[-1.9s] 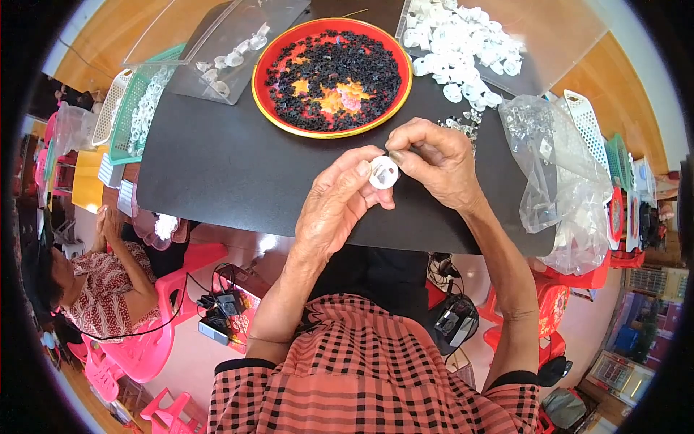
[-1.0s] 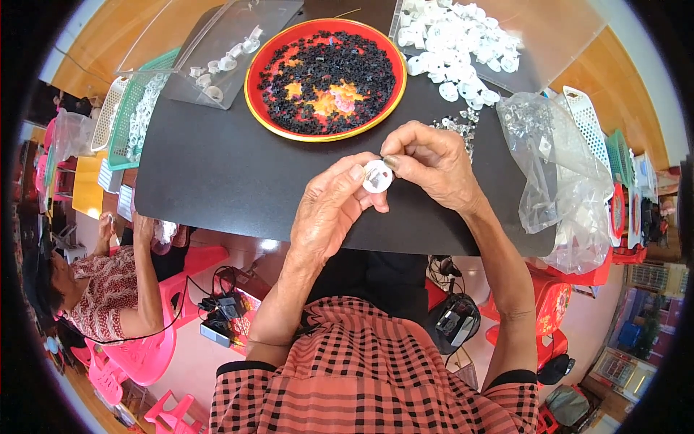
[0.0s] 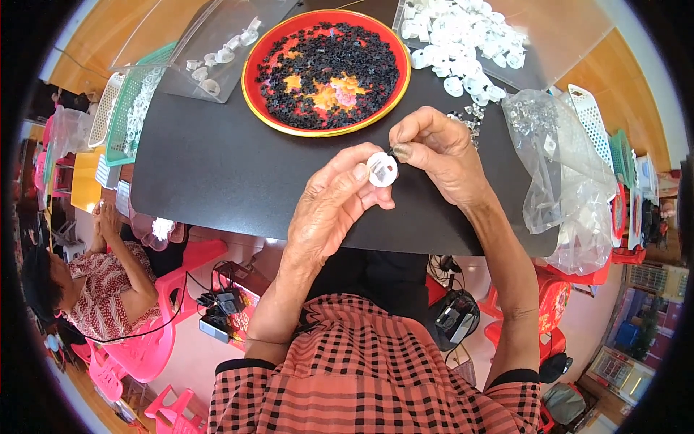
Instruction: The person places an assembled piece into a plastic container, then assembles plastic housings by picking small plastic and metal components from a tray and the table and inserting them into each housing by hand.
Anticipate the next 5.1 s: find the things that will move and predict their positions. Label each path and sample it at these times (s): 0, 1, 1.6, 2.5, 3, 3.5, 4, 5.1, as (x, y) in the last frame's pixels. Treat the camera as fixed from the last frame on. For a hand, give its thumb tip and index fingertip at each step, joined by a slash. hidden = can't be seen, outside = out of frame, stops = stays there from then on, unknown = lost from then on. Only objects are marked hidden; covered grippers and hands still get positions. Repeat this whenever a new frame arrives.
left hand: (359, 164)/(382, 152) (358, 162)/(384, 151) (365, 162)/(388, 153) (372, 163)/(394, 158) (367, 162)/(392, 156) (372, 163)/(394, 157) (374, 161)/(397, 158) (365, 155)/(392, 162)
right hand: (398, 152)/(403, 141) (394, 160)/(399, 150) (398, 161)/(401, 152) (407, 164)/(403, 158) (405, 162)/(403, 157) (402, 163)/(401, 159) (403, 162)/(401, 159) (393, 171)/(385, 152)

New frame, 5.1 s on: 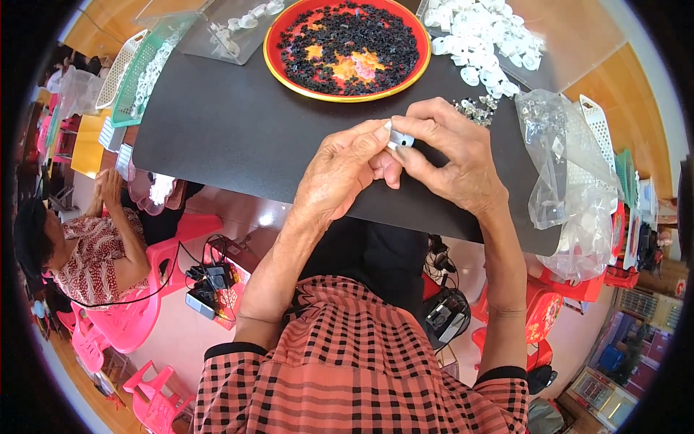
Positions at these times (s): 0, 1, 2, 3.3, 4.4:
white round plastic housing: (399, 137) (397, 133) (389, 139) (385, 141) (383, 140)
small black plastic insert: hidden (398, 127) (392, 134) (387, 138) (386, 137)
left hand: (381, 124)/(406, 136) (382, 130)/(401, 123) (369, 123)/(400, 129) (363, 126)/(390, 130) (362, 122)/(390, 127)
right hand: (406, 145)/(401, 123) (398, 147)/(403, 121) (403, 150)/(398, 123) (394, 158)/(395, 136) (391, 155)/(390, 132)

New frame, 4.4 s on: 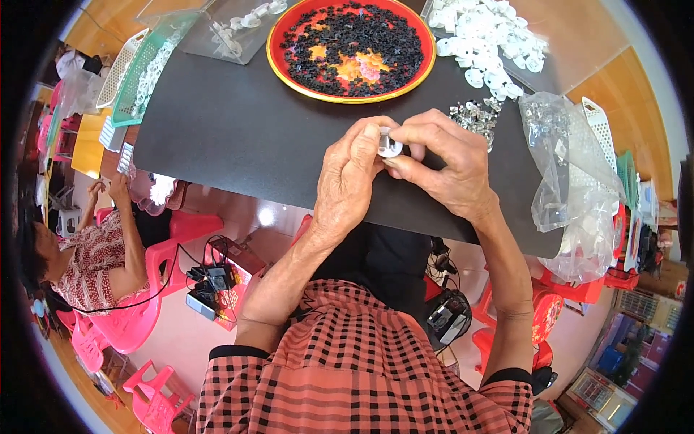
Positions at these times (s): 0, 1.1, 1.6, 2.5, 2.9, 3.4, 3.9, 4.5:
left hand: (368, 124)/(395, 129) (391, 138)/(404, 132) (366, 122)/(398, 126) (371, 127)/(396, 128) (377, 124)/(393, 118) (385, 128)/(399, 120) stops
right hand: (396, 157)/(395, 134) (406, 148)/(408, 148) (404, 148)/(399, 136) (401, 156)/(396, 140) (399, 149)/(400, 124) (400, 156)/(407, 131) (400, 154)/(414, 135) (397, 164)/(412, 145)

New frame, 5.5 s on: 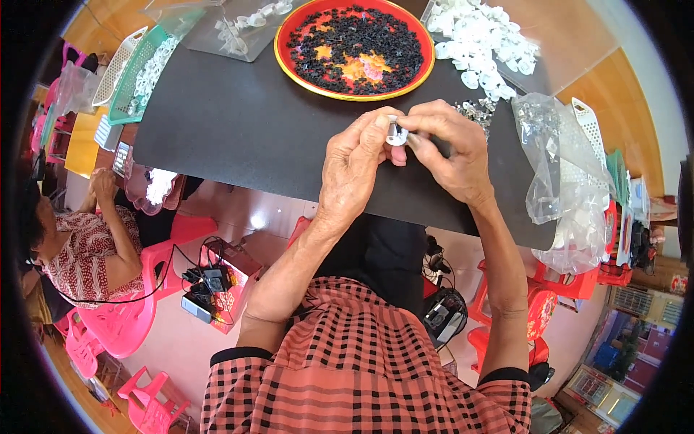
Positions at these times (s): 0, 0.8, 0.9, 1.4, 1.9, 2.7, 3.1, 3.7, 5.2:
white round plastic housing: (396, 132) (402, 133) (400, 133) (393, 137) (378, 135) (374, 132) (392, 128) (401, 134) (396, 136)
small black plastic insert: (398, 129) (403, 130) (399, 129) (397, 135) (389, 134) (376, 132) (396, 130) hidden (395, 130)
left hand: (379, 116)/(404, 118) (385, 121)/(405, 120) (383, 124)/(404, 118) (371, 125)/(398, 123) (358, 117)/(391, 114) (366, 122)/(383, 106) (384, 122)/(389, 114) (399, 125)/(402, 122) (385, 126)/(407, 116)

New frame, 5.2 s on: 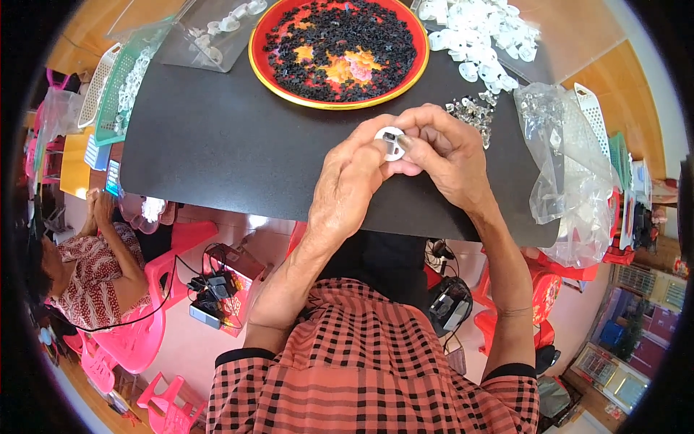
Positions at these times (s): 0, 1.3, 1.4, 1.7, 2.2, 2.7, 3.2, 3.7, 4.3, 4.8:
left hand: (377, 135)/(402, 120) (408, 154)/(407, 129) (410, 154)/(407, 129) (395, 154)/(405, 136) (395, 155)/(409, 130) (395, 147)/(413, 137) (389, 142)/(409, 132) (389, 139)/(403, 139) (389, 142)/(405, 137) (391, 141)/(406, 131)
right hand: (403, 141)/(397, 129) (405, 136)/(404, 143) (405, 137)/(404, 144) (400, 142)/(399, 146) (399, 148)/(405, 153) (405, 142)/(405, 152) (406, 146)/(398, 148) (403, 149)/(404, 149) (406, 147)/(403, 147) (422, 122)/(420, 118)

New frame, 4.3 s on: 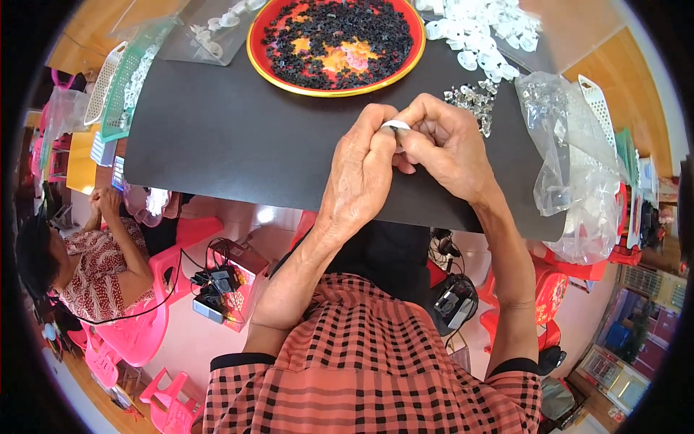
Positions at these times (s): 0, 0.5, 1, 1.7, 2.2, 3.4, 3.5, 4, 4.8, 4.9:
white round plastic housing: (396, 130) (388, 128) outside (210, 13) stops
white round plastic housing: (467, 60) (467, 60) (467, 60) (463, 63) (410, 105) (391, 127) (387, 129) (393, 136) (397, 139) (397, 141)
left hand: (384, 128)/(400, 124) (384, 126)/(400, 117) outside (351, 113)/(361, 93) (421, 123)/(408, 87) (396, 142)/(401, 114) (395, 142)/(397, 112) (400, 155)/(401, 111) (397, 161)/(405, 118) (395, 162)/(404, 120)
right hand: (402, 133)/(398, 134) (417, 108)/(416, 105) (408, 98)/(408, 97) (461, 65)/(466, 56) (432, 97)/(421, 97) (408, 130)/(398, 112) (406, 134)/(398, 119) (407, 131)/(404, 120) (412, 129)/(406, 109) (411, 130)/(405, 110)

